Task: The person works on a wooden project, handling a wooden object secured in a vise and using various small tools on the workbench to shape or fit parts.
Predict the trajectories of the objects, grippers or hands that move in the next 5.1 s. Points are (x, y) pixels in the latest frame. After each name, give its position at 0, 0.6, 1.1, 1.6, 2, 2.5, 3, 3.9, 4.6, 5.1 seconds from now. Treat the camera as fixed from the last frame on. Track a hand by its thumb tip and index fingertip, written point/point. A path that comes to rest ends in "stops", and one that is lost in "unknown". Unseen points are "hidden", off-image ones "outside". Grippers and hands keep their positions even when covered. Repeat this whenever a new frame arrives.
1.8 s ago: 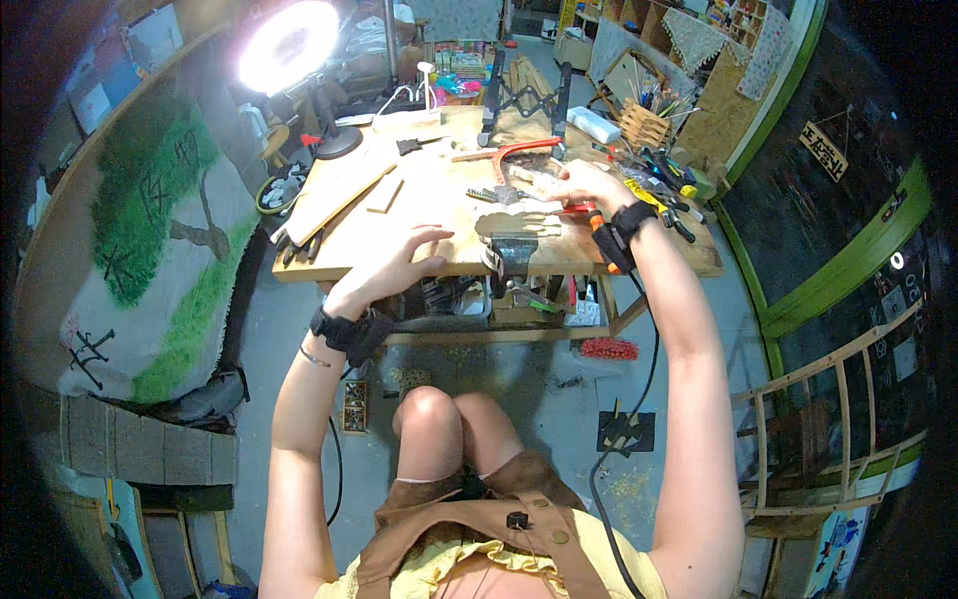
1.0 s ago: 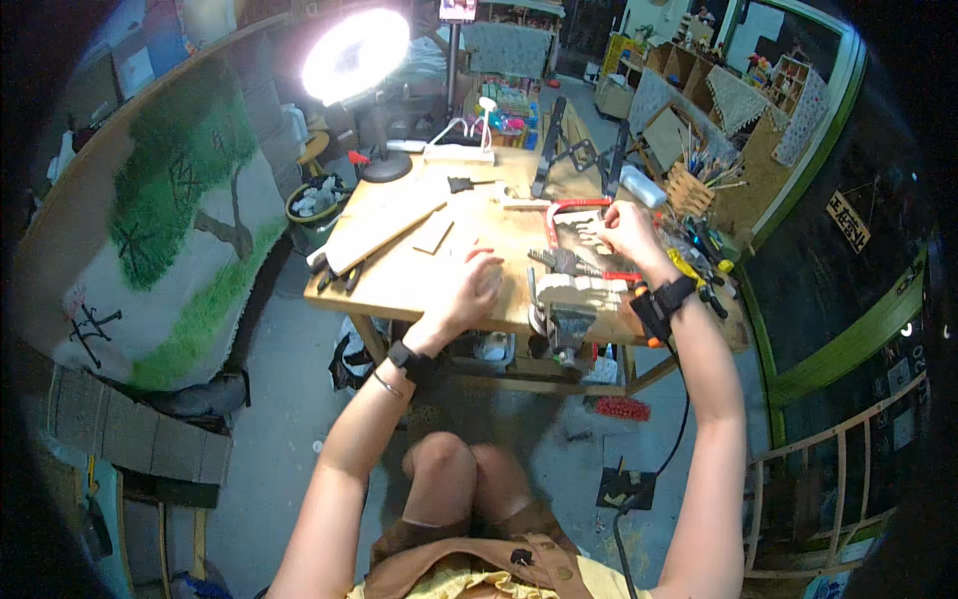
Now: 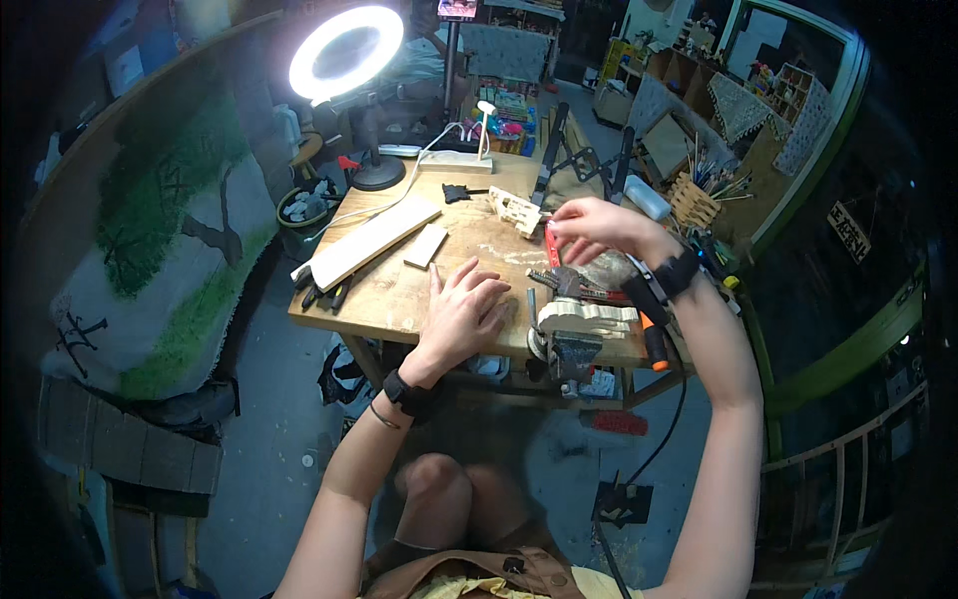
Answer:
left hand: (503, 313)/(505, 291) (507, 309)/(507, 288) (512, 307)/(506, 289) (514, 322)/(515, 291) (522, 334)/(525, 297) (527, 350)/(536, 322) (530, 351)/(535, 326) (532, 348)/(530, 310) (528, 351)/(529, 316) (525, 350)/(531, 319)
right hand: (554, 229)/(556, 233) (680, 350)/(683, 310) (691, 346)/(686, 337) (682, 367)/(690, 342) (688, 372)/(695, 349) (689, 377)/(697, 354) unknown

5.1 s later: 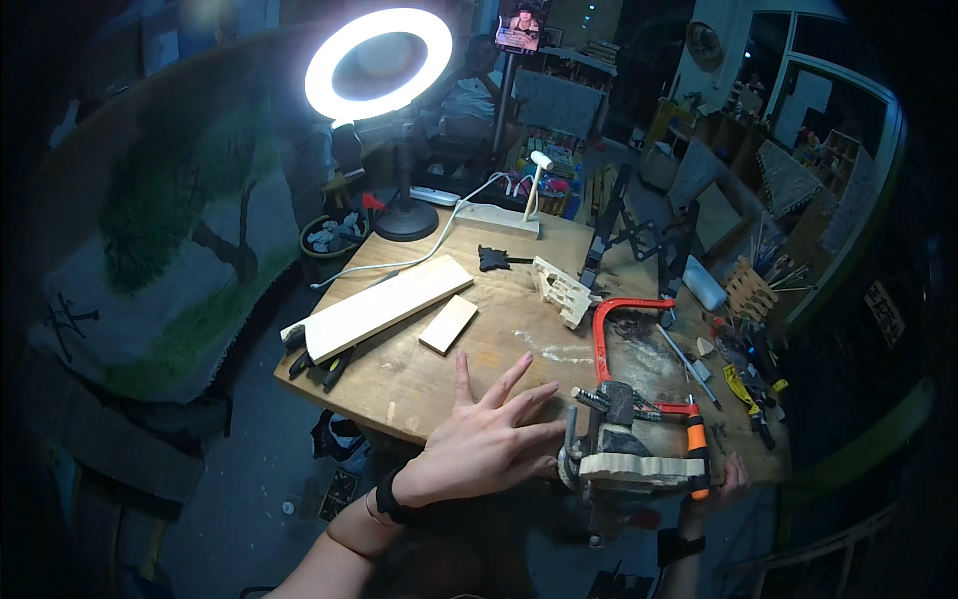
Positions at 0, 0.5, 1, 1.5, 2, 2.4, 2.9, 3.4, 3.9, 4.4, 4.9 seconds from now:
left hand: (550, 465)/(562, 428) (546, 461)/(552, 424) (549, 455)/(554, 408) (543, 451)/(552, 406) (545, 442)/(549, 396) (547, 428)/(544, 392) (550, 437)/(573, 383) (552, 441)/(568, 390) (555, 439)/(568, 396) (555, 445)/(570, 400) (552, 442)/(567, 389)

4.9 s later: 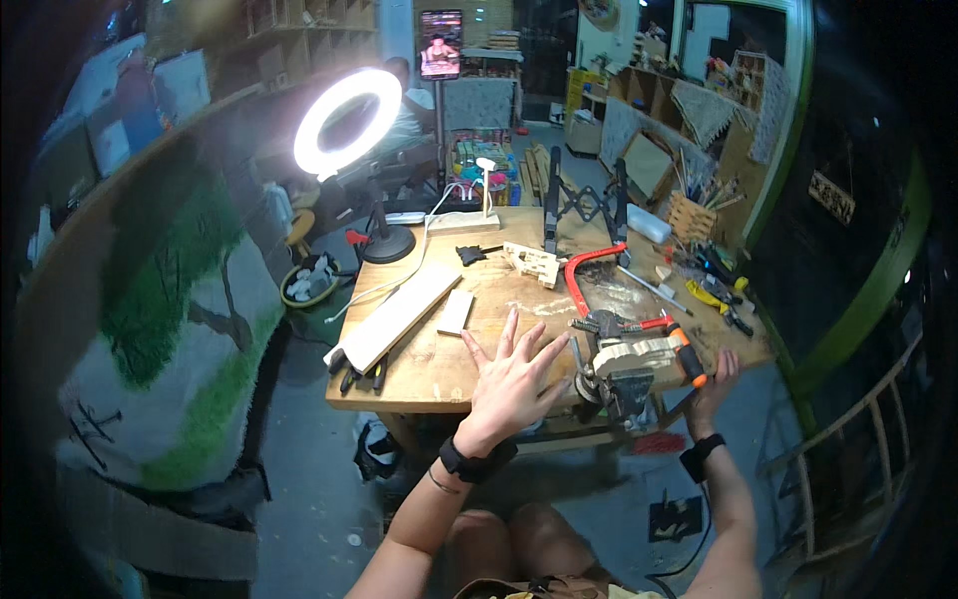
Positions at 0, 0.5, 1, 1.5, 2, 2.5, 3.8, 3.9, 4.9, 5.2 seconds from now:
left hand: (564, 381)/(561, 336) (557, 392)/(560, 357) (557, 393)/(559, 354) (560, 388)/(554, 346) (563, 382)/(545, 319) (563, 384)/(546, 320) unknown
right hand: (706, 375)/(719, 351) (703, 376)/(715, 350) (706, 379)/(717, 354) (720, 389)/(739, 357) (725, 351)/(743, 322) (739, 367)/(757, 335) (709, 377)/(719, 351) (710, 379)/(720, 352) (696, 365)/(722, 357) (701, 377)/(722, 356)

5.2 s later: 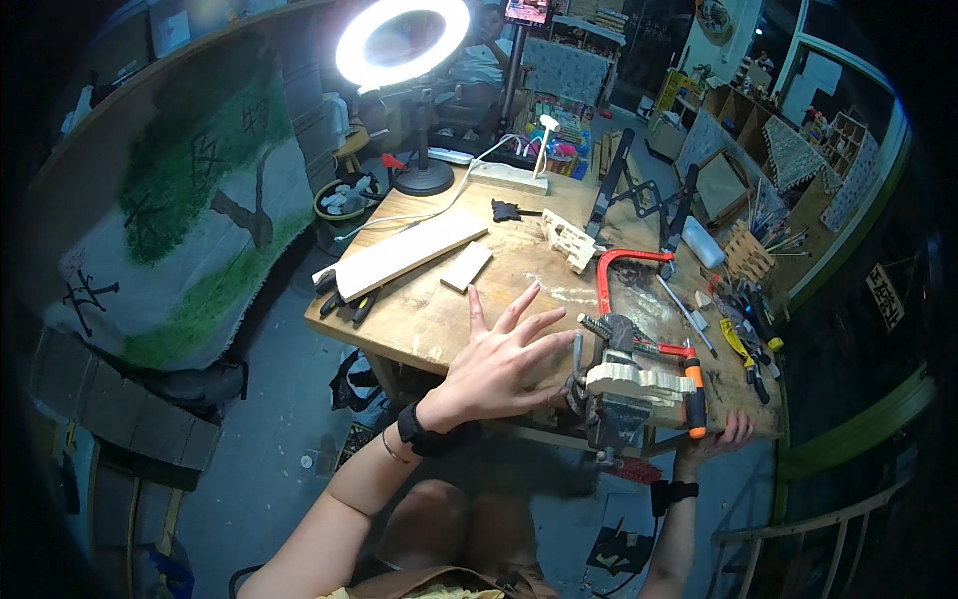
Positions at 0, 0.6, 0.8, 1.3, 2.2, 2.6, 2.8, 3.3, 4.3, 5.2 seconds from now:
right hand: (703, 424)/(732, 411) (709, 423)/(729, 411) (710, 424)/(730, 408) (712, 427)/(733, 407) (740, 564)/outside unknown

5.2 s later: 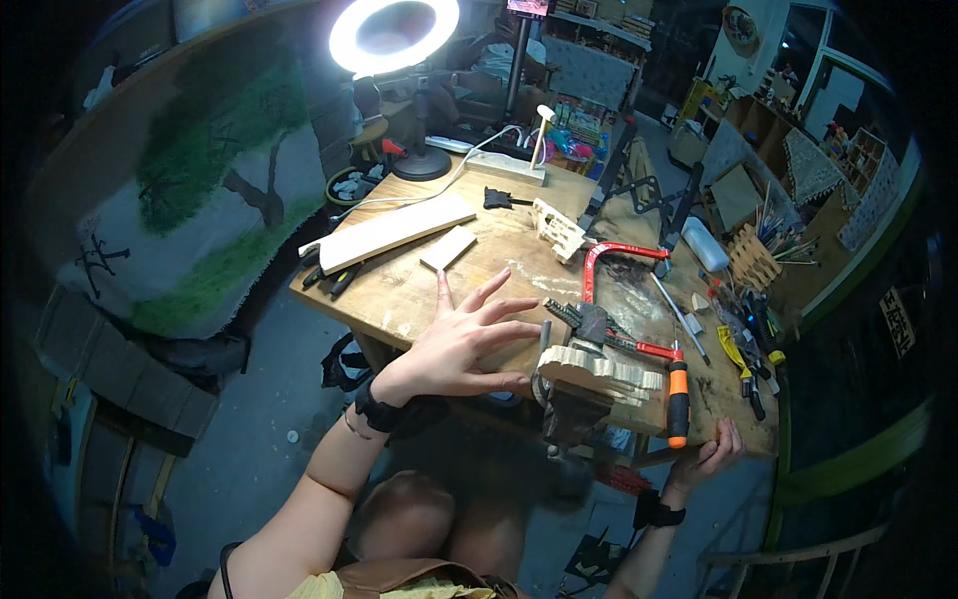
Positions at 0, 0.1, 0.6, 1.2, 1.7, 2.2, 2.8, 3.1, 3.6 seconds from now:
left hand: (519, 385)/(534, 338) (520, 384)/(536, 340) (522, 397)/(547, 354) (517, 405)/(546, 356) unknown
right hand: (712, 440)/(723, 420) (713, 442)/(726, 423) (714, 448)/(729, 428) (712, 453)/(728, 429) (713, 453)/(730, 431) (717, 458)/(730, 438) (714, 459)/(732, 438) (712, 458)/(730, 438) (711, 449)/(730, 431)

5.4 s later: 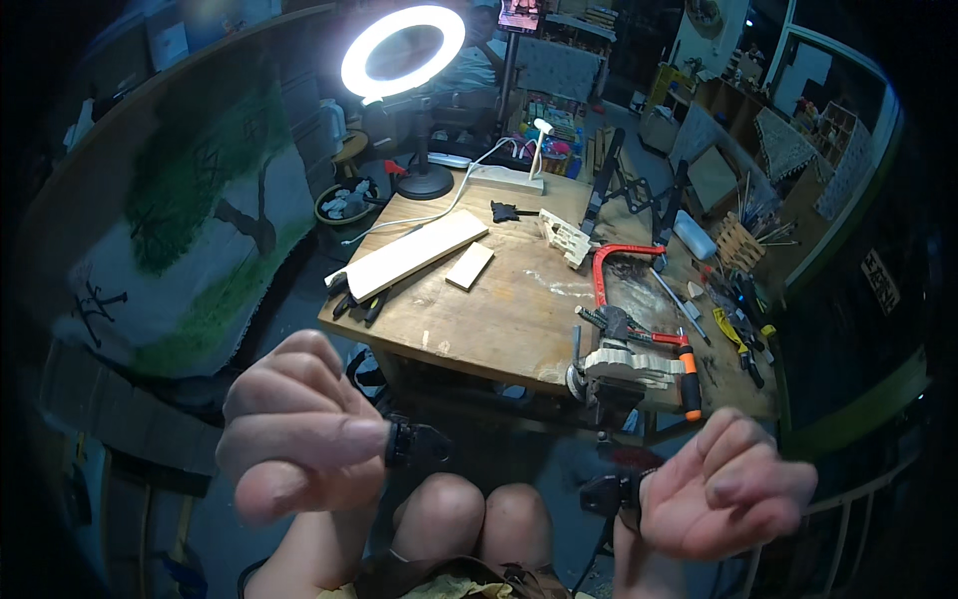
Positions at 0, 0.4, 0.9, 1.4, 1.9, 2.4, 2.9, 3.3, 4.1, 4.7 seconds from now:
left hand: (240, 536)/(360, 432) (317, 453)/(396, 412) (395, 464)/(451, 420) (556, 363)/(567, 303) (572, 410)/(597, 337) (570, 412)/(598, 343) (573, 394)/(595, 335) (571, 369)/(583, 316) (593, 323)/(576, 330) (592, 324)/(585, 327)
right hand: (757, 523)/(723, 478) (750, 387)/(701, 396) (766, 472)/(716, 461) (744, 398)/(737, 397) (721, 388)/(717, 385) (725, 390)/(722, 387) (725, 387)/(721, 382) (720, 382)/(717, 377) (702, 386)/(708, 360) (586, 358)/(625, 334)

